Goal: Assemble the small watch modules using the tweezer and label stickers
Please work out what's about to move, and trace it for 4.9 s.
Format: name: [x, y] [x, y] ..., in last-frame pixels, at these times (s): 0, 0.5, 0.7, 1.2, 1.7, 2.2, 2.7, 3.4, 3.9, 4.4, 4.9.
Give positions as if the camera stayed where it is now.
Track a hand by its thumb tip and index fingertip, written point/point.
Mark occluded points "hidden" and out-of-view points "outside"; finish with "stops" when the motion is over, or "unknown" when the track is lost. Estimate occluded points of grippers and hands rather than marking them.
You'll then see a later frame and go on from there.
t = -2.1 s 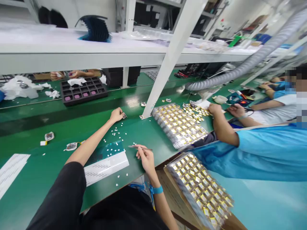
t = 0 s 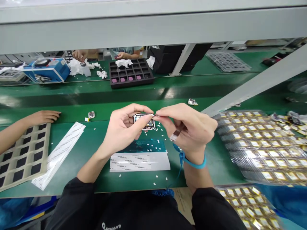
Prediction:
metal tweezers: [177, 134] [171, 140] [164, 135] [169, 140] [169, 141] [166, 139] [163, 138] [161, 141] [157, 144] [160, 142] [163, 143]
black watch module with battery: [144, 121] [145, 124] [145, 122] [145, 125] [144, 125] [135, 119] [143, 124] [145, 121] stops
left hand: [152, 114]/[155, 116] [156, 116]/[154, 117] [157, 116]/[153, 116] [155, 117]/[155, 118] [155, 118]/[154, 121] [139, 111]/[139, 110] [151, 116]/[147, 117] [148, 120]/[154, 113] [148, 118]/[153, 111] [147, 119]/[154, 110] [153, 119]/[152, 115]
right hand: [154, 116]/[153, 117] [164, 116]/[151, 115] [163, 115]/[151, 112] [163, 118]/[152, 117] [166, 118]/[154, 113] [185, 95]/[178, 79] [164, 114]/[149, 116] [162, 118]/[152, 118] [160, 123]/[147, 116] [162, 118]/[150, 120] [164, 119]/[151, 119]

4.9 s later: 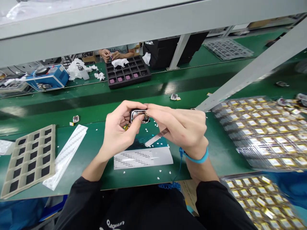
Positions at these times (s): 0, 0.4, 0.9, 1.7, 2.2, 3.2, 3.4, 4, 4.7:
metal tweezers: [158, 137] [154, 141] [174, 110] [236, 165] [178, 157] [169, 151] [170, 151] [175, 152] [172, 153]
black watch module with battery: [139, 116] [137, 118] [143, 122] [148, 163] [154, 164] [150, 160] [150, 160] [156, 159] [153, 159]
left hand: [147, 114]/[146, 110] [142, 114]/[144, 112] [150, 120]/[151, 120] [151, 166]/[156, 163] [153, 165]/[157, 161] [149, 161]/[152, 157] [149, 161]/[152, 156] [161, 168]/[159, 153] [158, 165]/[157, 153]
right hand: [157, 114]/[145, 114] [153, 118]/[139, 113] [142, 122]/[146, 116] [228, 156]/[193, 158] [168, 153]/[167, 155] [162, 146]/[158, 155] [162, 146]/[160, 153] [167, 148]/[164, 154] [164, 149]/[160, 154]

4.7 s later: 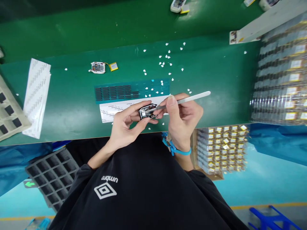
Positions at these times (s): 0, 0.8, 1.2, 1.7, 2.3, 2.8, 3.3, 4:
metal tweezers: [179, 102] [154, 90] [150, 92] [171, 106] [150, 127] [151, 125] [151, 125] [153, 128]
black watch module with battery: [148, 111] [132, 99] [135, 100] [114, 93] [112, 100] [114, 101] [117, 100] [120, 104]
left hand: [153, 118]/[154, 103] [130, 102]/[135, 97] [131, 103]/[137, 98] [120, 92]/[124, 92] [126, 94]/[116, 104] [128, 94]/[117, 106] [128, 97]/[116, 106] [133, 98]/[120, 108]
right hand: [167, 97]/[159, 105] [148, 88]/[144, 95] [147, 95]/[140, 93] [158, 100]/[150, 95] [141, 123]/[130, 125] [141, 121]/[132, 124] [141, 121]/[135, 120] [142, 123]/[137, 123]

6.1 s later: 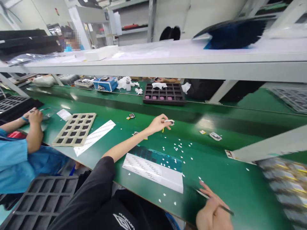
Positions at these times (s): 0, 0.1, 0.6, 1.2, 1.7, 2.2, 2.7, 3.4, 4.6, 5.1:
metal tweezers: [214, 201] [217, 189] [180, 131] [171, 145] [181, 141] [186, 144] [190, 136] [182, 141] hidden [183, 178]
white watch module with battery: [169, 122] [169, 123] [159, 125] [158, 123] [157, 126] [160, 129] [162, 128] [164, 126] [163, 161] [160, 170]
left hand: [172, 123]/[169, 122] [173, 122]/[169, 123] [169, 128]/[171, 126] [164, 129]/[169, 125] [165, 128]/[165, 129] [172, 130]/[166, 131] [170, 130]/[168, 129] [169, 127]/[164, 124] [166, 166]/[164, 164] [159, 173]/[161, 172]
right hand: [208, 193]/[196, 187] [210, 182]/[199, 180] [167, 124]/[166, 121] [167, 130]/[162, 130] [167, 129]/[164, 130] [170, 129]/[165, 129] [179, 124]/[173, 120] [177, 127]/[168, 126] [184, 159]/[173, 164] [180, 171]/[175, 177]

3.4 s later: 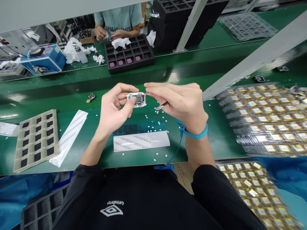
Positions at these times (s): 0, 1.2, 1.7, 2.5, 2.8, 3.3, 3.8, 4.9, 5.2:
metal tweezers: [162, 106] hidden [169, 136] [167, 138] [172, 135] [178, 137] [178, 137] [156, 131] [161, 121]
white watch module with battery: [137, 100] [147, 138] [147, 141] [146, 141] [147, 142] [157, 142] [158, 142] [140, 135] [141, 134]
left hand: [144, 96]/[137, 94] [154, 137]/[151, 136] [148, 141]/[150, 140] [147, 141]/[148, 139] [148, 142]/[149, 140] [160, 149]/[162, 136] [162, 149]/[162, 138] [140, 135]/[144, 134] [141, 135]/[144, 135]
right hand: [153, 93]/[143, 95] [169, 125]/[159, 132] [165, 133]/[163, 138] [163, 134]/[159, 139] [170, 131]/[166, 136] [174, 133]/[169, 137] [173, 133]/[169, 138] [151, 131]/[146, 131] [154, 121]/[149, 119]

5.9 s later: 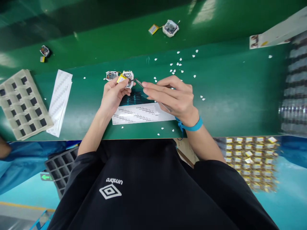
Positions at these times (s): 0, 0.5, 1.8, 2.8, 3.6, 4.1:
metal tweezers: [153, 96] [148, 100] [146, 100] [150, 99] [154, 92] [158, 89]
left hand: [130, 78]/[130, 79] [128, 77]/[123, 83] [128, 76]/[124, 76] [132, 78]/[125, 77] stops
right hand: [149, 94]/[139, 91] [142, 101]/[133, 97] [144, 97]/[132, 94] [146, 96]/[135, 94] [150, 95]/[142, 85] [154, 92]/[146, 80]

